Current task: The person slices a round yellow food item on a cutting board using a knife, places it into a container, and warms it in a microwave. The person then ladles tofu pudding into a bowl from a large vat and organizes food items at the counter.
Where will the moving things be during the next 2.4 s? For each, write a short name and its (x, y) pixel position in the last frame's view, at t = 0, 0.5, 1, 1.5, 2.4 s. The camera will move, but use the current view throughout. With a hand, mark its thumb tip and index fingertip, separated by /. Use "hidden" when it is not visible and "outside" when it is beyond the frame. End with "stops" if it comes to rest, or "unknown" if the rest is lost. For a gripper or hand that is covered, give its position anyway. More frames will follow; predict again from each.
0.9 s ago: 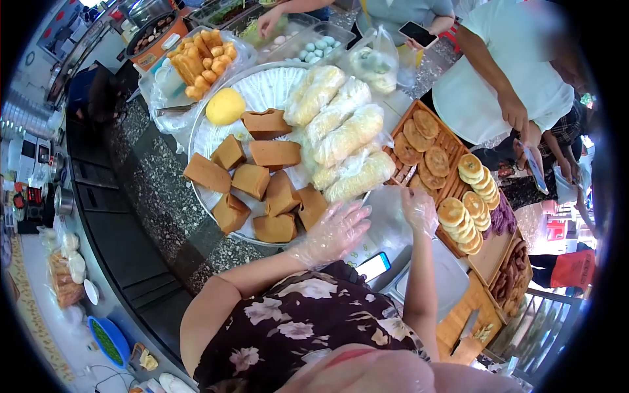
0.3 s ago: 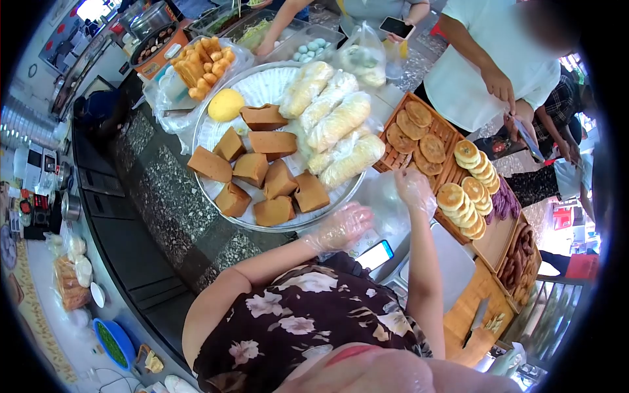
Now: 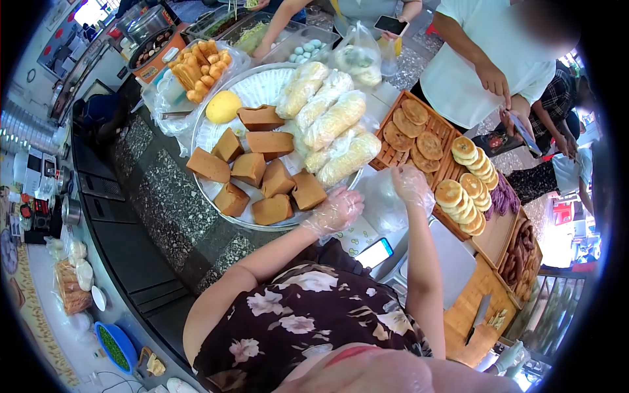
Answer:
clear plastic bag: (385, 199) (387, 197) (394, 203) (398, 202) (420, 207)
right hand: (396, 167)/(402, 175) (396, 168)/(402, 174) (397, 168)/(402, 176) (397, 169)/(401, 176) (403, 179)/(402, 180)

